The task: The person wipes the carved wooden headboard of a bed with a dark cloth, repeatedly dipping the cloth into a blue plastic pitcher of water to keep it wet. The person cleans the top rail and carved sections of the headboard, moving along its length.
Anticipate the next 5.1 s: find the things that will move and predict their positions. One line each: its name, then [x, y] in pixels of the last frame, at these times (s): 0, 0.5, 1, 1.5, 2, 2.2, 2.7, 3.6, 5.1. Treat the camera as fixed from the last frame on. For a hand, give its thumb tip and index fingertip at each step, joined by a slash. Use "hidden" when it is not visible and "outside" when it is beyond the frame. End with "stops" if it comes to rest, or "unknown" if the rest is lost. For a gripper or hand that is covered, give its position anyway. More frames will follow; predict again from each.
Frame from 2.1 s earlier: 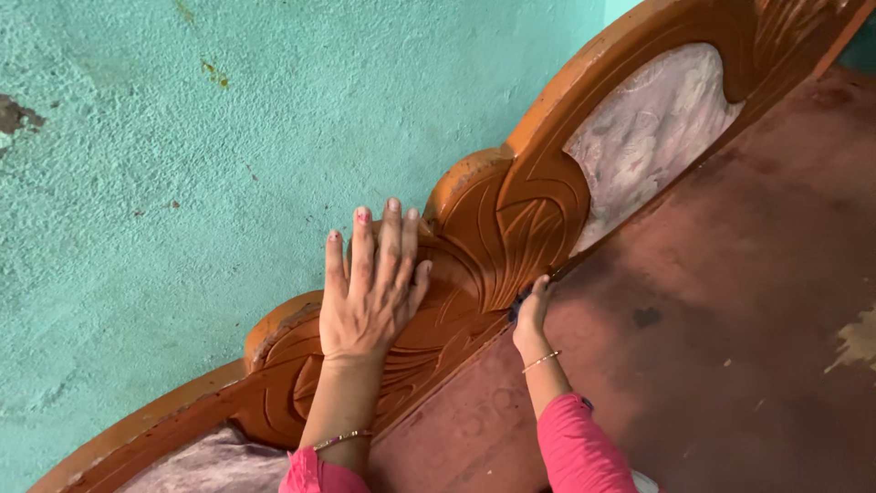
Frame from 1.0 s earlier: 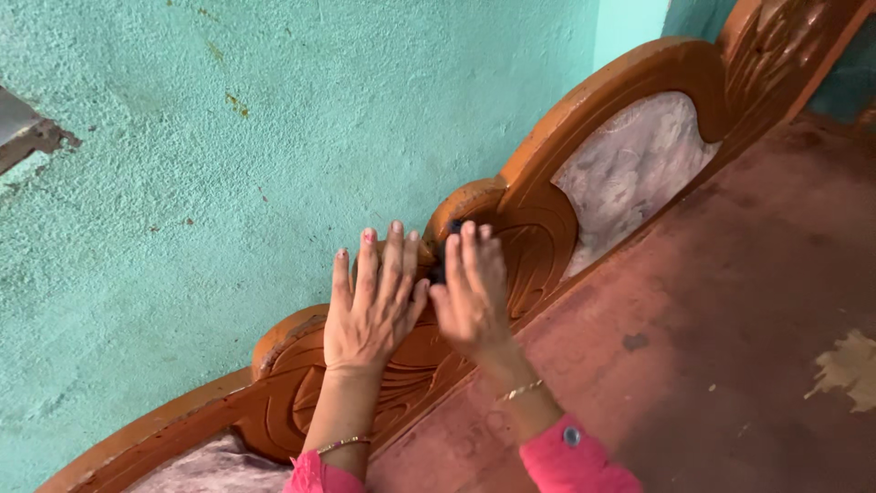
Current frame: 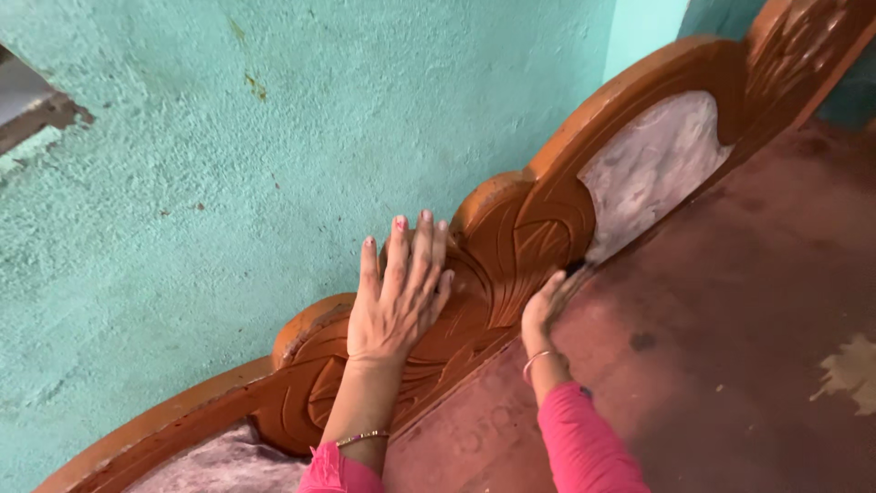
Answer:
dark cloth: [575, 267] [514, 297] [434, 337] hidden hidden hidden [344, 313] [338, 283] [481, 253]
blue plastic pitcher: hidden hidden hidden hidden hidden hidden outside outside [501, 438]
left hand: [445, 269]/[439, 220] [446, 267]/[440, 218] [448, 271]/[443, 222] [447, 279]/[443, 226] [455, 321]/[434, 248] [352, 351]/[319, 298] [278, 372]/[237, 328] [298, 454]/[227, 433] [468, 454]/[446, 431]
right hand: [558, 273]/[584, 265] [543, 300]/[559, 298] [427, 348]/[466, 309] [475, 312]/[509, 296] [442, 226]/[436, 210] [401, 227]/[411, 230] [305, 316]/[335, 313] [315, 306]/[331, 301] [483, 262]/[446, 257]

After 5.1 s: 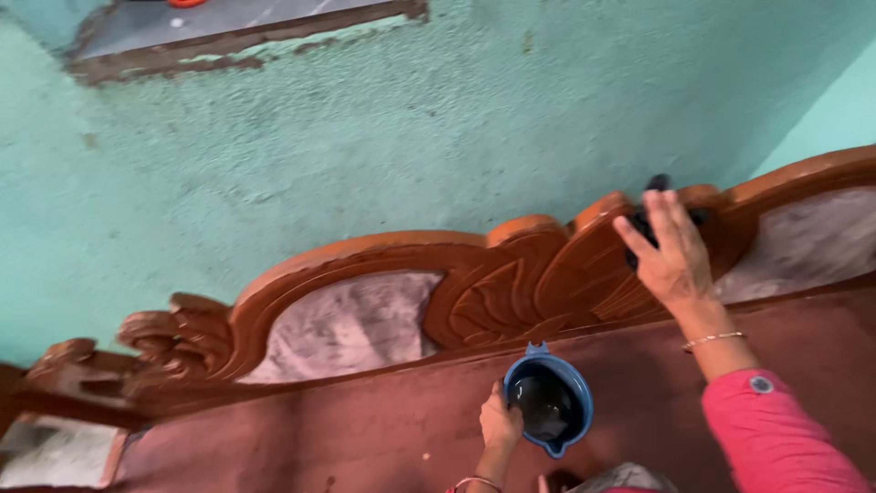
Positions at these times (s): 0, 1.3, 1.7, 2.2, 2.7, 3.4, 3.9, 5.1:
dark cloth: [649, 223] [714, 241] [602, 396] [582, 395] [595, 391] [601, 358] [599, 356] [608, 322]
blue plastic pitcher: [547, 401] [612, 377] stops
left hand: [512, 400]/[499, 375] [612, 214]/[584, 174] [601, 228]/[572, 194] [594, 218]/[563, 204] [615, 190]/[576, 189] [619, 195]/[580, 198] [618, 199]/[579, 196] [617, 205]/[580, 198]
right hand: [644, 233]/[618, 215] [738, 234]/[735, 213] [596, 365]/[605, 359] [598, 404]/[579, 394] [594, 388]/[595, 387] [588, 342]/[595, 350] [592, 343]/[593, 344] [607, 323]/[616, 352]

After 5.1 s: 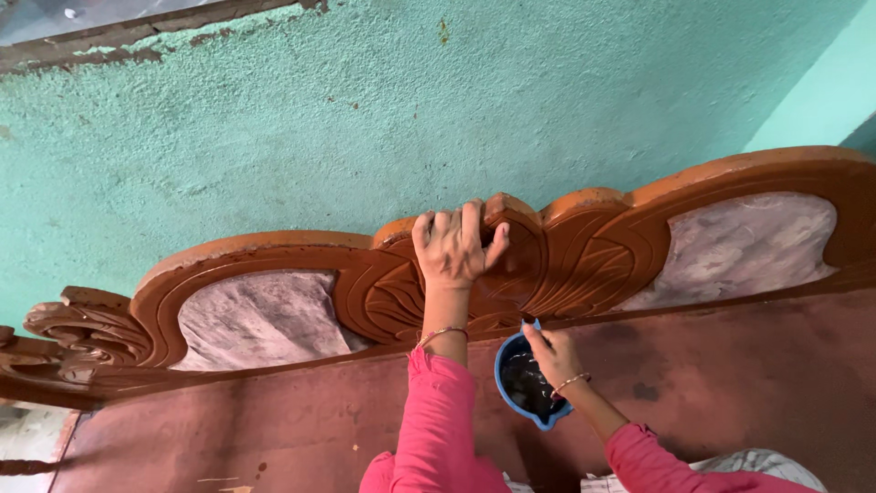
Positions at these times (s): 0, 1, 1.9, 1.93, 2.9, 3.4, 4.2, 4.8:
dark cloth: [531, 325] [560, 183] [567, 317] [568, 319] [627, 344] [695, 347] [722, 330] [594, 248]
blue plastic pitcher: [534, 375] [534, 375] [534, 375] [534, 375] [582, 363] [674, 363] [716, 357] [736, 349]
left hand: [504, 217]/[473, 209] [506, 225]/[478, 215] [536, 302]/[519, 280] [542, 322]/[527, 304] [559, 363]/[532, 340] [664, 384]/[625, 354] [690, 355]/[654, 332] [548, 248]/[558, 225]
right hand: [529, 325]/[537, 353] [557, 209]/[566, 181] [570, 322]/[576, 304] [573, 322]/[576, 303] [612, 342]/[618, 333] [687, 321]/[680, 329] [724, 303]/[728, 319] [596, 269]/[602, 243]

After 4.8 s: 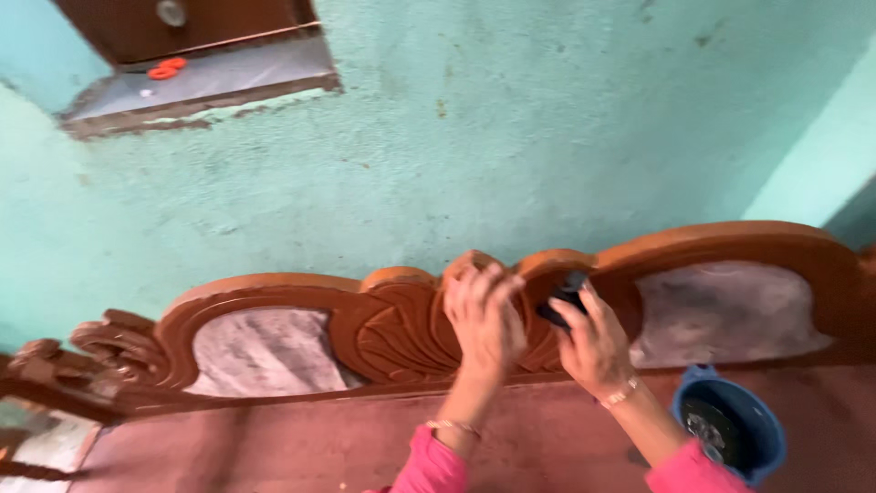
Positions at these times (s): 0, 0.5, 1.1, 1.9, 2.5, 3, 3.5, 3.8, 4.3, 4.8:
dark cloth: [564, 300] [465, 357] [552, 283] [528, 312] [531, 239] [550, 273] [578, 288] [522, 345] [548, 342] [578, 337]
left hand: [511, 297]/[518, 277] [467, 271]/[457, 241] [463, 266]/[454, 236] [467, 270]/[458, 239] [458, 274]/[445, 245] [506, 279]/[505, 241] [547, 271]/[534, 236] stops
right hand: [567, 320]/[569, 296] [488, 373]/[465, 360] [558, 292]/[538, 281] [534, 315]/[514, 304] [533, 245]/[545, 246] [547, 285]/[543, 268] [585, 296]/[575, 277] [529, 366]/[511, 349] [476, 394]/[458, 380] [589, 340]/[566, 324]

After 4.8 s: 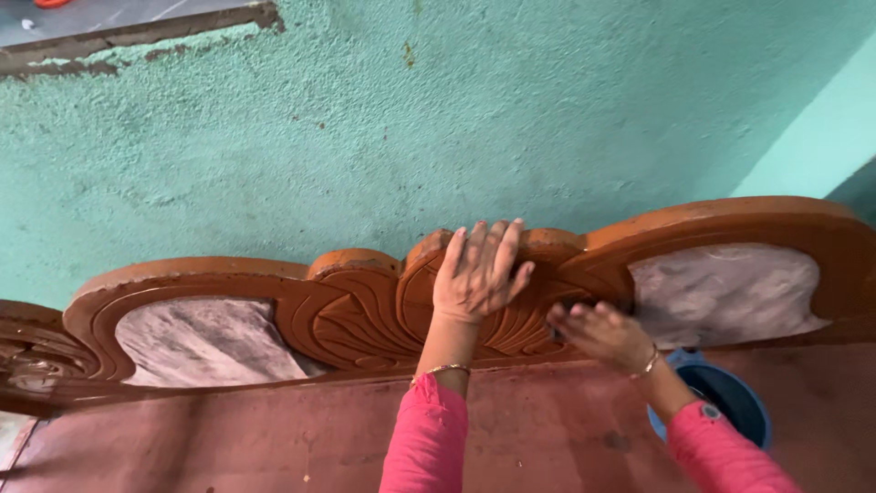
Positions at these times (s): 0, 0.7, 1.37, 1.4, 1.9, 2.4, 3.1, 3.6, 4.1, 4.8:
dark cloth: [564, 322] [614, 301] [570, 360] [562, 362] [560, 365] [621, 279] hidden hidden [633, 236] [732, 229]
left hand: [528, 257]/[513, 217] [525, 261]/[512, 222] [524, 259]/[512, 220] [524, 260]/[512, 221] [524, 254]/[512, 219] [524, 258]/[511, 220] [529, 265]/[517, 219] [473, 278]/[465, 221] [487, 289]/[445, 246] [584, 236]/[561, 237]
right hand: [575, 325]/[552, 308] [578, 298]/[628, 295] [564, 345]/[575, 348] [560, 347]/[569, 351] [587, 355]/[586, 348] [583, 295]/[629, 265] [614, 196]/[632, 224] [477, 277]/[494, 279] [647, 230]/[663, 239] [629, 240]/[634, 243]

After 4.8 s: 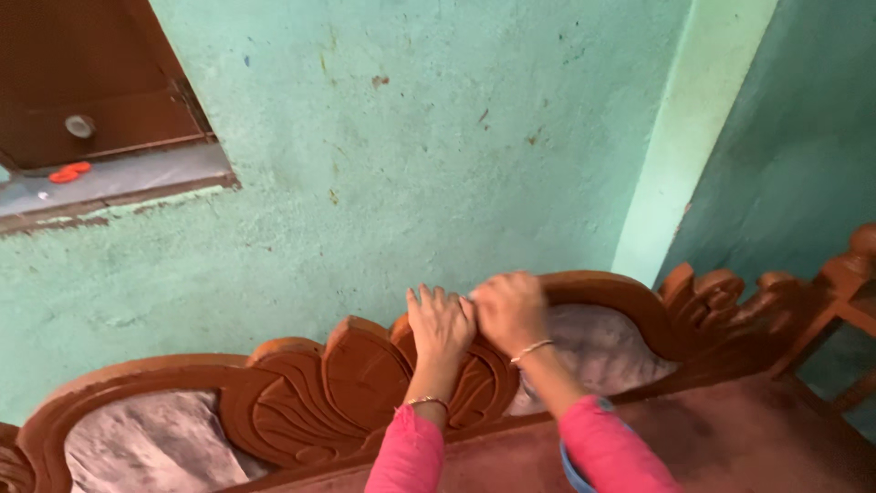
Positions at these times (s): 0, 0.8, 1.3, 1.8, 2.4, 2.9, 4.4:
dark cloth: [556, 280] [623, 270] [503, 300] [519, 294] [599, 271] [507, 288] [671, 358]
left hand: [462, 297]/[450, 302] [460, 296]/[450, 304] [469, 296]/[463, 300] [467, 296]/[467, 287] [474, 296]/[464, 304] [458, 297]/[449, 303] [456, 297]/[453, 296]
right hand: [481, 292]/[486, 294] [628, 266]/[628, 267] [498, 319]/[490, 293] [492, 312]/[533, 288] [578, 283]/[609, 261] [516, 300]/[508, 277] [704, 336]/[696, 339]

